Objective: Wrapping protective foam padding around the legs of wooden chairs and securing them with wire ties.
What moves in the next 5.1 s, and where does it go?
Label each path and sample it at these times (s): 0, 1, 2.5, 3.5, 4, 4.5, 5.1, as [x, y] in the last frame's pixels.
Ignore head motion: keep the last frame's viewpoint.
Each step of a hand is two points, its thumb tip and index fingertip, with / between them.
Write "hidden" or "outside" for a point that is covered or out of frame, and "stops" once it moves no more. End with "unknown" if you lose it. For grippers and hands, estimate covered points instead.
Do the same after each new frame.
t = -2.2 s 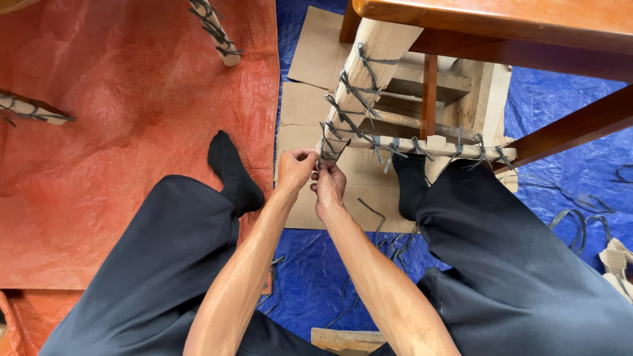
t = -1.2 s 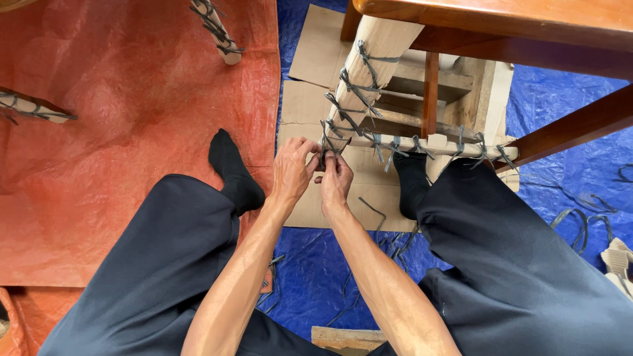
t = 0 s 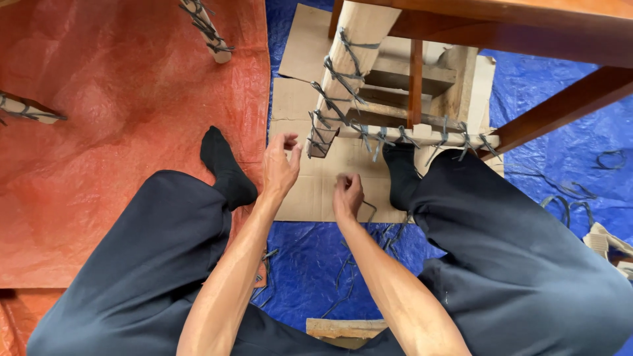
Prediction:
corrugated cardboard padding strip: hidden hidden [551, 193] [478, 180] [466, 183] [461, 176] [599, 116]
dark grey tie string: hidden [314, 219] [418, 194] [426, 211] [436, 229] [477, 210] outside
left hand: [299, 145]/[295, 137] [318, 220]/[314, 215] [419, 204]/[426, 202] [425, 221]/[430, 221] [435, 231]/[442, 226] [476, 222]/[479, 206] outside
right hand: [341, 176]/[342, 178] [350, 213]/[362, 206] [629, 266]/outside [545, 186]/[554, 173] [490, 207]/[491, 187] [526, 190]/[517, 180] [588, 137]/[571, 132]

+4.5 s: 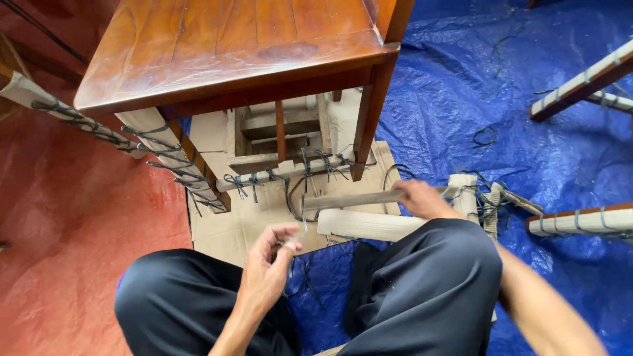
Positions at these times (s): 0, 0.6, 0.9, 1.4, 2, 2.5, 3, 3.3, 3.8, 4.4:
corrugated cardboard padding strip: [356, 199] [381, 133] [385, 123] [387, 100] [383, 105] [380, 105] [380, 112] [383, 111] [380, 105] [378, 104]
dark grey tie string: [295, 233] [348, 150] [365, 132] [379, 123] [374, 123] [371, 125] [397, 100] [397, 97] [399, 88] [398, 82]
left hand: [293, 243]/[299, 229] [376, 162]/[351, 142] [382, 132]/[380, 123] [385, 103]/[376, 102] [379, 100]/[368, 100] [373, 113]/[364, 114] [398, 99]/[397, 102] [398, 92]/[400, 94] [396, 84]/[399, 84] [388, 82]/[393, 78]
right hand: [401, 197]/[394, 190] [388, 149]/[380, 147] [385, 143]/[379, 129] [407, 98]/[417, 87] [394, 82]/[402, 71] [391, 82]/[408, 79] [408, 81]/[403, 86] [422, 105]/[414, 110] [375, 110]/[378, 103] [375, 103]/[371, 101]

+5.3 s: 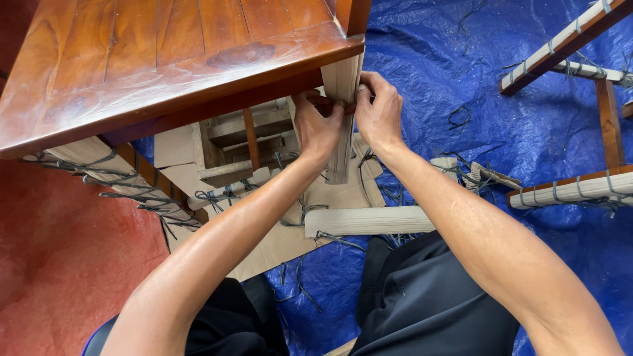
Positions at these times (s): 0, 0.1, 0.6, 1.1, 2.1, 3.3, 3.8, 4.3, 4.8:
left hand: [340, 102]/[317, 91] [342, 103]/[320, 88] [343, 103]/[325, 94] [315, 91]/[312, 89] [316, 88]/[319, 84] [341, 109]/[339, 107] [343, 108]/[341, 108] [356, 123]/[350, 123] [348, 134]/[342, 132]
right hand: [364, 85]/[358, 73] [366, 84]/[358, 74] [364, 83]/[360, 78] [333, 95]/[338, 84] [338, 101]/[341, 85] [342, 95]/[360, 78] [350, 91]/[351, 75] [351, 90]/[359, 86] [351, 102]/[346, 88]

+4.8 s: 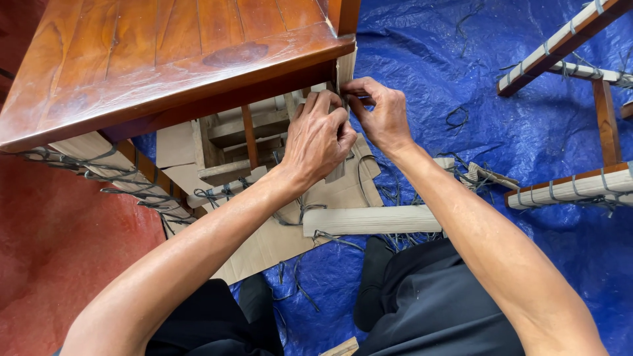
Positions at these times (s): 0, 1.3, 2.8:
corrugated cardboard padding strip: [344, 104] [368, 117] [325, 167]
left hand: [348, 128]/[341, 126] [349, 142]/[329, 99] [332, 176]/[327, 160]
right hand: [350, 97]/[345, 83] [384, 81]/[382, 80] [333, 183]/[349, 159]

